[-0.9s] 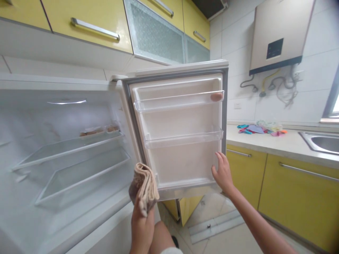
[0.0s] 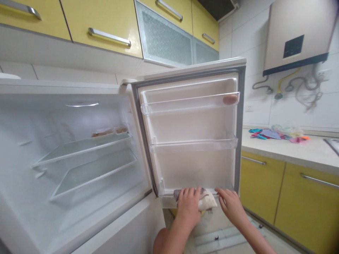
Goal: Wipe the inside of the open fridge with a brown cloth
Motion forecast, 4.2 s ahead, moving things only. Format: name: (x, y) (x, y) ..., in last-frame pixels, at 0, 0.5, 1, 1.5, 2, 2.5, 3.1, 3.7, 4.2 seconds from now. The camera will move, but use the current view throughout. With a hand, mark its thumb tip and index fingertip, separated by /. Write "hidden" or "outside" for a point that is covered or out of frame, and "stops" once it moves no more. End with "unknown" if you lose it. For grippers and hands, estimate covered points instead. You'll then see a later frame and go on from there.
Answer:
brown cloth: (199, 199) (176, 195) (186, 202) (183, 203) (194, 201) (227, 205) (208, 202) (179, 201) (212, 200)
left hand: (199, 211)/(200, 189) (173, 195)/(174, 192) (179, 206)/(187, 187) (180, 207)/(182, 191) (192, 209)/(188, 199) (224, 215)/(218, 199) (211, 211)/(202, 199) (175, 202)/(172, 200) (215, 208)/(208, 197)
right hand: (220, 196)/(214, 193) (220, 195)/(215, 193) (220, 196)/(215, 194) (220, 199)/(215, 196) (231, 194)/(224, 187) (246, 210)/(235, 195) (243, 211)/(232, 195) (223, 201)/(218, 197) (223, 201)/(220, 202)

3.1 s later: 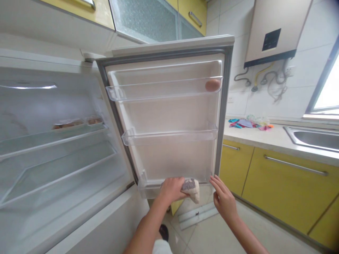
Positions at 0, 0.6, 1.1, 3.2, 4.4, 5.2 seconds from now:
brown cloth: (188, 189) (160, 192) (191, 187) (165, 200) (165, 204) (195, 202)
left hand: (190, 197)/(183, 186) (156, 193)/(153, 192) (193, 194)/(188, 184) (159, 196)/(170, 189) (169, 195)/(174, 195) (190, 197)/(191, 198)
right hand: (218, 193)/(209, 180) (201, 187)/(197, 183) (201, 187)/(199, 187) (201, 189)/(195, 184) (216, 194)/(213, 178) (199, 210)/(193, 206)

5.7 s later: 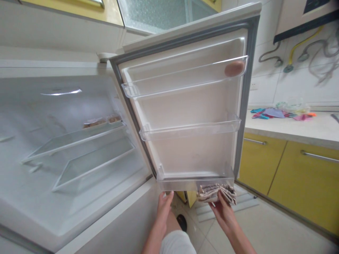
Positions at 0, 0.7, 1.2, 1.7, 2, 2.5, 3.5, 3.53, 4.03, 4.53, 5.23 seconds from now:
brown cloth: (217, 194) (230, 174) (186, 178) (169, 177) (174, 180) (210, 179) (202, 160) (202, 163) (204, 140) (191, 142) (173, 145)
left hand: (171, 191)/(167, 191) (161, 180)/(162, 182) (162, 180)/(162, 182) (161, 179)/(163, 181) (160, 180)/(162, 182) (158, 180)/(161, 182) (160, 180)/(161, 181) stops
right hand: (218, 192)/(218, 189) (230, 183)/(230, 171) (186, 183)/(186, 178) (165, 175)/(164, 169) (172, 179)/(169, 175) (214, 180)/(206, 178) (207, 163)/(201, 162) (207, 165)/(202, 165) (212, 142)/(205, 136) unknown

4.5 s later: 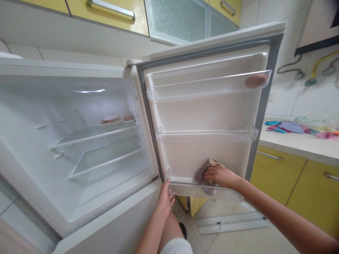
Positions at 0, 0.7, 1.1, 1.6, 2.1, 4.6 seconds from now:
brown cloth: (202, 147) (184, 148) (177, 156) (178, 174) (210, 178) (195, 143)
left hand: (167, 180)/(169, 183) (168, 181)/(169, 183) (167, 181)/(169, 183) (167, 181)/(169, 184) (164, 182)/(167, 186) (166, 137)/(168, 133)

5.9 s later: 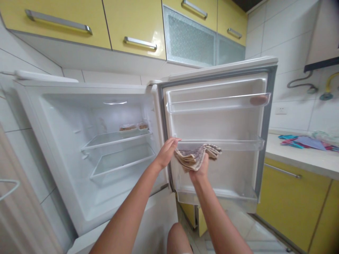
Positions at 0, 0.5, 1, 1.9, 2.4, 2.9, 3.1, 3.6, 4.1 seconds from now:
brown cloth: (197, 157) (176, 163) (152, 162) (221, 143) (203, 143) (191, 140) (221, 142) (249, 145) (189, 138)
left hand: (177, 140)/(183, 141) (162, 167)/(175, 165) (148, 157)/(151, 153) (235, 150)/(233, 139) (208, 149)/(205, 145) (201, 135)/(196, 135) (237, 154)/(222, 145) (257, 156)/(245, 143) (194, 138)/(194, 139)
right hand: (199, 148)/(194, 146) (184, 152)/(176, 153) (230, 165)/(227, 155) (261, 156)/(264, 143) (262, 154)/(263, 142) (261, 153)/(263, 142) (261, 154)/(264, 141) stops

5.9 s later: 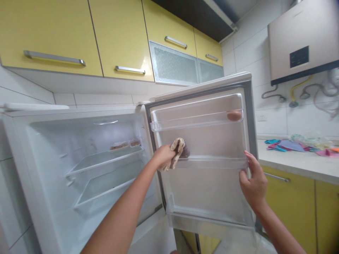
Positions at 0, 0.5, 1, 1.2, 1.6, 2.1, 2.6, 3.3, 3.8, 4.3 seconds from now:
brown cloth: (175, 153) (152, 145) (168, 141) (173, 140) (199, 140) (221, 140) (193, 142) (167, 150) (175, 151) (154, 143)
left hand: (176, 154)/(175, 154) (154, 143)/(152, 142) unknown
right hand: (243, 170)/(246, 154) (241, 167)/(244, 150) (240, 167)/(245, 151) (240, 167)/(245, 152) (239, 167)/(244, 151) (237, 167)/(244, 150) stops

